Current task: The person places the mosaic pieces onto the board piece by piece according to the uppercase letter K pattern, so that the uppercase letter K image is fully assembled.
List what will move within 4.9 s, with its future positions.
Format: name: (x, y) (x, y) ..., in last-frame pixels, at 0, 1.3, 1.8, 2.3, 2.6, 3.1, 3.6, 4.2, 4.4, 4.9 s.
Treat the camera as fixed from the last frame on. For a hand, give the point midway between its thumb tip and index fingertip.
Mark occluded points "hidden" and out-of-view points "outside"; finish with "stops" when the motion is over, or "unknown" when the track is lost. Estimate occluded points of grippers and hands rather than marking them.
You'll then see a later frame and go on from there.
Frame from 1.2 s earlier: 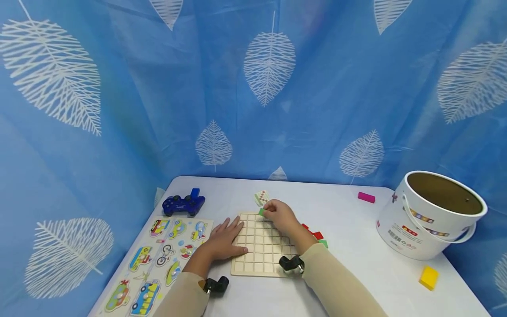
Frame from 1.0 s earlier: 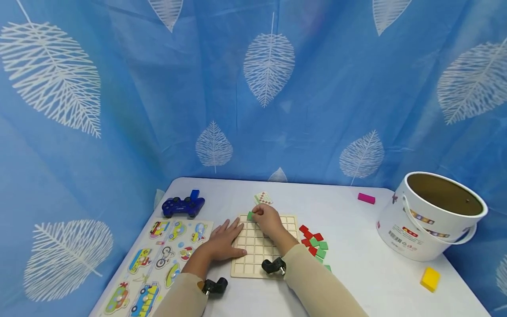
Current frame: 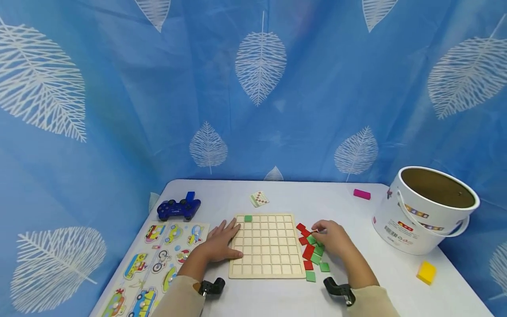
green square tile: (311, 240) (265, 229) (248, 224) stops
green square tile: (322, 243) (322, 243) (322, 243) (322, 243) (324, 241) (327, 239) (323, 229) (247, 232) (246, 232) (251, 230)
right hand: (310, 233) (266, 229) (247, 229) (255, 226) (300, 230) (332, 241) (324, 232) (250, 237) (250, 236) (284, 237)

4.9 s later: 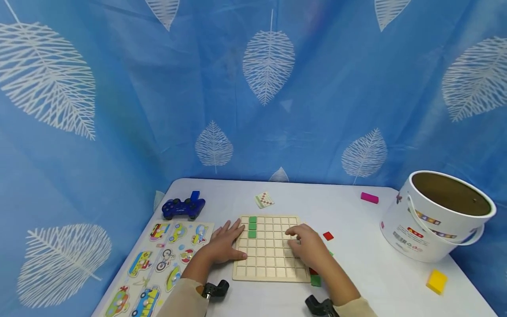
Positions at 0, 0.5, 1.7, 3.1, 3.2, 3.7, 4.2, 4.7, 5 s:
green square tile: (328, 255) (328, 255) (257, 240) stops
green square tile: (321, 264) (321, 264) (321, 264) (327, 255) (330, 253) (322, 244) (254, 248) stops
right hand: (289, 240) (330, 262) (260, 243) (326, 258) (328, 256) (319, 249) (257, 253) (260, 250) (303, 255)

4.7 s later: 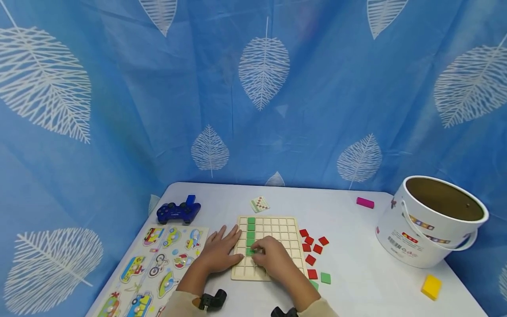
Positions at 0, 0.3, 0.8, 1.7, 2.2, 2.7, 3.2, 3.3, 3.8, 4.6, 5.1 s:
green square tile: (326, 277) (326, 277) (326, 277) (255, 259) (249, 260) stops
green square tile: (314, 285) (314, 285) (314, 285) (314, 285) (314, 285) (312, 287) (313, 286) (312, 286) (304, 266) (249, 272) (250, 271)
right hand: (254, 254) (298, 259) (326, 283) (252, 265) (251, 266) (311, 282) (314, 295) (314, 293) (303, 273) (248, 279) (258, 263)

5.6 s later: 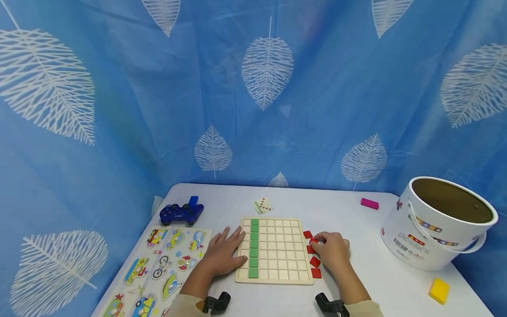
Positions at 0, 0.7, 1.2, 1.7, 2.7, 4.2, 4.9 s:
red square tile: (314, 240) (307, 233) (263, 242) stops
red square tile: (307, 234) (307, 234) (307, 234) (307, 234) (308, 236) (271, 236) (271, 236)
red square tile: (324, 243) (324, 243) (324, 243) (324, 243) (324, 243) (324, 243) (311, 242)
right hand: (316, 244) (307, 235) (265, 244) (269, 240) (310, 239) (278, 233) (317, 243)

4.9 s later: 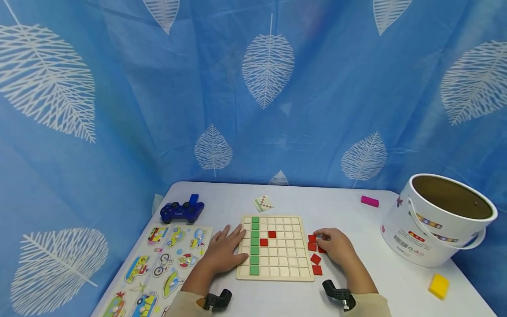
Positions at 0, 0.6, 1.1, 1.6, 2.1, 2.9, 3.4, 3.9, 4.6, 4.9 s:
red square tile: (312, 239) (305, 231) (279, 226) stops
red square tile: (322, 250) (322, 250) (322, 250) (322, 249) (322, 248) (295, 218) (287, 219) stops
red square tile: (312, 247) (312, 247) (312, 247) (312, 247) (312, 247) (312, 247) (312, 247) (312, 247) (309, 237) (276, 250)
right hand: (318, 240) (308, 232) (282, 227) (296, 233) (320, 250) (296, 221) (288, 223) (314, 244) (308, 240) (277, 254)

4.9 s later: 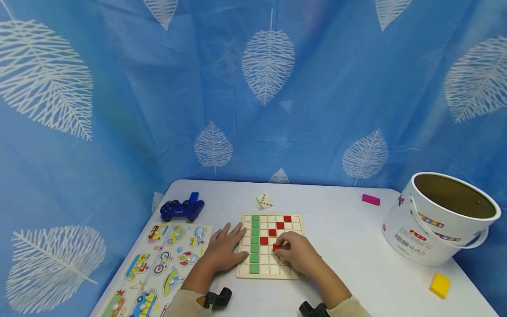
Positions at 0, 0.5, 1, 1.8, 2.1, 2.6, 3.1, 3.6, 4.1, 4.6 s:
red square tile: (316, 257) (316, 257) (319, 254) (325, 248) (286, 254) (282, 259) stops
red square tile: (317, 269) (317, 269) (317, 269) (317, 269) (317, 268) (317, 268) (317, 268) (316, 262) (309, 269) (296, 269)
right hand: (278, 253) (273, 256) (287, 247) (320, 251) (286, 258) (282, 265) (318, 274) (317, 266) (310, 274) (297, 273)

